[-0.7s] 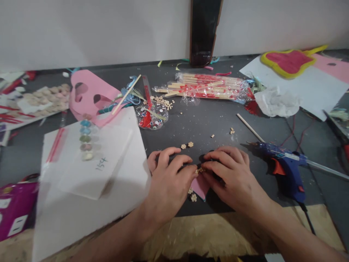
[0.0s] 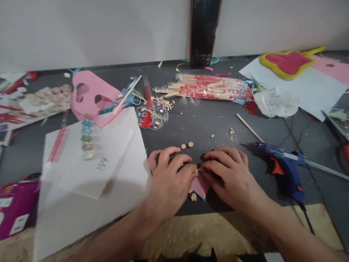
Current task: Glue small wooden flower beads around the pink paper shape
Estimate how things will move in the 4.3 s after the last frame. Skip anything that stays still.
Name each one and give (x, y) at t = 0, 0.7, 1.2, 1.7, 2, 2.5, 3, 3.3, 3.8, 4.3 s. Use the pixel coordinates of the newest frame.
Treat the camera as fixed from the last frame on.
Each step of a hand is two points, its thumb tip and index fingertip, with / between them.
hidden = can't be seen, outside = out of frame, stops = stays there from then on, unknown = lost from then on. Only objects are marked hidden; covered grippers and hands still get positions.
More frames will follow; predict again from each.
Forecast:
left hand: (195, 169)/(197, 167) (195, 170)/(198, 172) (193, 170)/(200, 173) (193, 171)/(198, 174) (192, 170)/(199, 173) (192, 170)/(199, 172) (195, 171)/(197, 174) (194, 169)/(198, 173) (185, 170)/(194, 169) (193, 182)/(201, 174)

